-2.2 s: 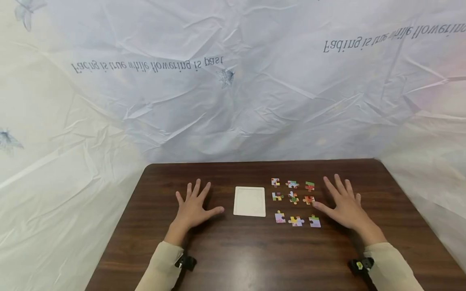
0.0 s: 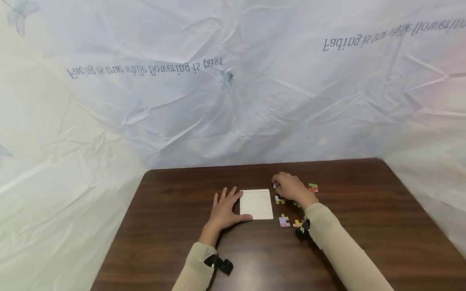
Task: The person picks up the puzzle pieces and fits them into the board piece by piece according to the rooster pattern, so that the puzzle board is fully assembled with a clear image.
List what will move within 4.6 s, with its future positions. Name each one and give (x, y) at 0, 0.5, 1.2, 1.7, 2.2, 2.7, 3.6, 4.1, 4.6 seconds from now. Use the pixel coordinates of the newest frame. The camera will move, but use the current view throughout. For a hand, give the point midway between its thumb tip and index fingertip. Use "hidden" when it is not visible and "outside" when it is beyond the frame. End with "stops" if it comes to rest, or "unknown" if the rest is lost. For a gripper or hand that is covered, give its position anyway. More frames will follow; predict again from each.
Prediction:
lilac corner puzzle piece with rooster head: (276, 185) (275, 185) (259, 192) (252, 197) (249, 197) stops
right hand: (276, 188) (275, 188) (260, 194) (250, 200) (249, 202) (244, 201) (259, 193) (285, 184) (297, 190)

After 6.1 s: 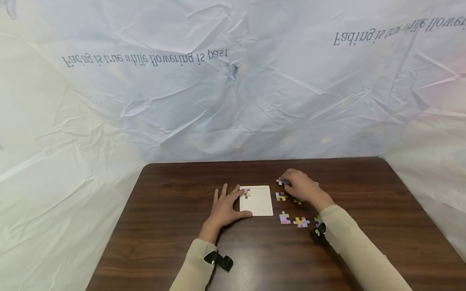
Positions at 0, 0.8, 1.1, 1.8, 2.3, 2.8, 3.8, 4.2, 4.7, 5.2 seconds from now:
blue and green edge puzzle piece: (282, 181) (261, 191) (258, 193) stops
right hand: (284, 185) (262, 193) (258, 196) (254, 197) (254, 195) (257, 189) (315, 189) stops

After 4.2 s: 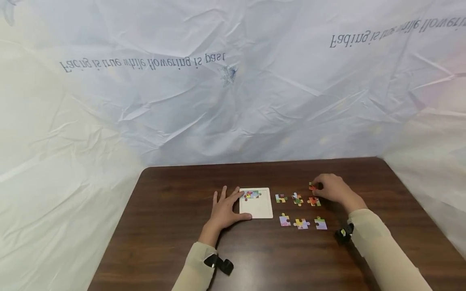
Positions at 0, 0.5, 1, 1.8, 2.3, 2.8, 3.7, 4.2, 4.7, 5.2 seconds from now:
green and red corner puzzle piece: (313, 187) (314, 187) (313, 186) (307, 184) (286, 186) (273, 191) (263, 195) stops
right hand: (315, 191) (314, 190) (315, 191) (309, 186) (288, 188) (273, 193) (263, 198) (263, 195) (283, 203) (284, 205)

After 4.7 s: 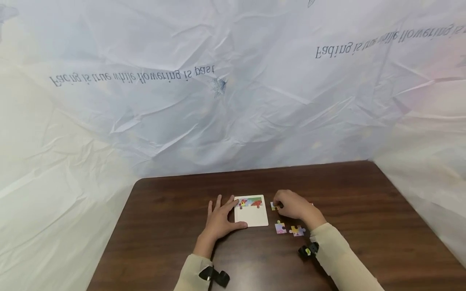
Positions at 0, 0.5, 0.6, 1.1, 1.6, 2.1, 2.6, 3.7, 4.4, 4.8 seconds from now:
blue, purple and yellow edge puzzle piece: (275, 206) (276, 207) (276, 207) (272, 203) (250, 209) (242, 212) stops
right hand: (277, 209) (278, 211) (278, 211) (272, 207) (251, 212) (241, 214) (241, 215) (240, 214) (241, 212) (259, 199)

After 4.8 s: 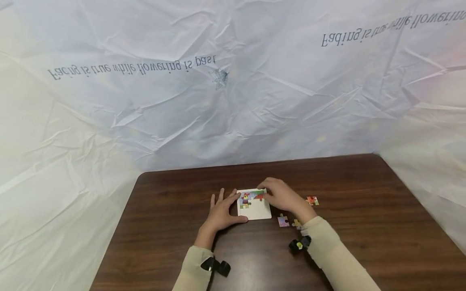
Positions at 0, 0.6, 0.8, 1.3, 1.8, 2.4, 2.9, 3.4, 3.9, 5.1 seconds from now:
multicolored puzzle piece with rooster wing: (294, 196) (295, 199) (294, 198) (294, 196) (292, 197) (291, 197) (288, 195) (284, 195) (277, 196) (254, 199)
right hand: (262, 193) (295, 202) (295, 201) (293, 199) (292, 199) (291, 198) (288, 197) (284, 197) (276, 199) (254, 203)

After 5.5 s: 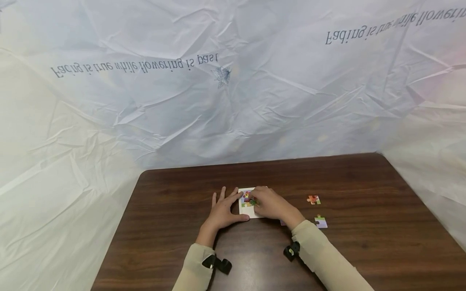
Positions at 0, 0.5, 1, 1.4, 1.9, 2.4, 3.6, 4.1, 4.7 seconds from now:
orange and red edge puzzle piece: (313, 200) (313, 200) (313, 200) (313, 200) (313, 200) (313, 200) (278, 199) (268, 198) (261, 199)
right hand: (253, 205) (254, 208) (253, 205) (267, 196) (313, 198) (313, 204) (276, 203) (267, 202) (260, 205)

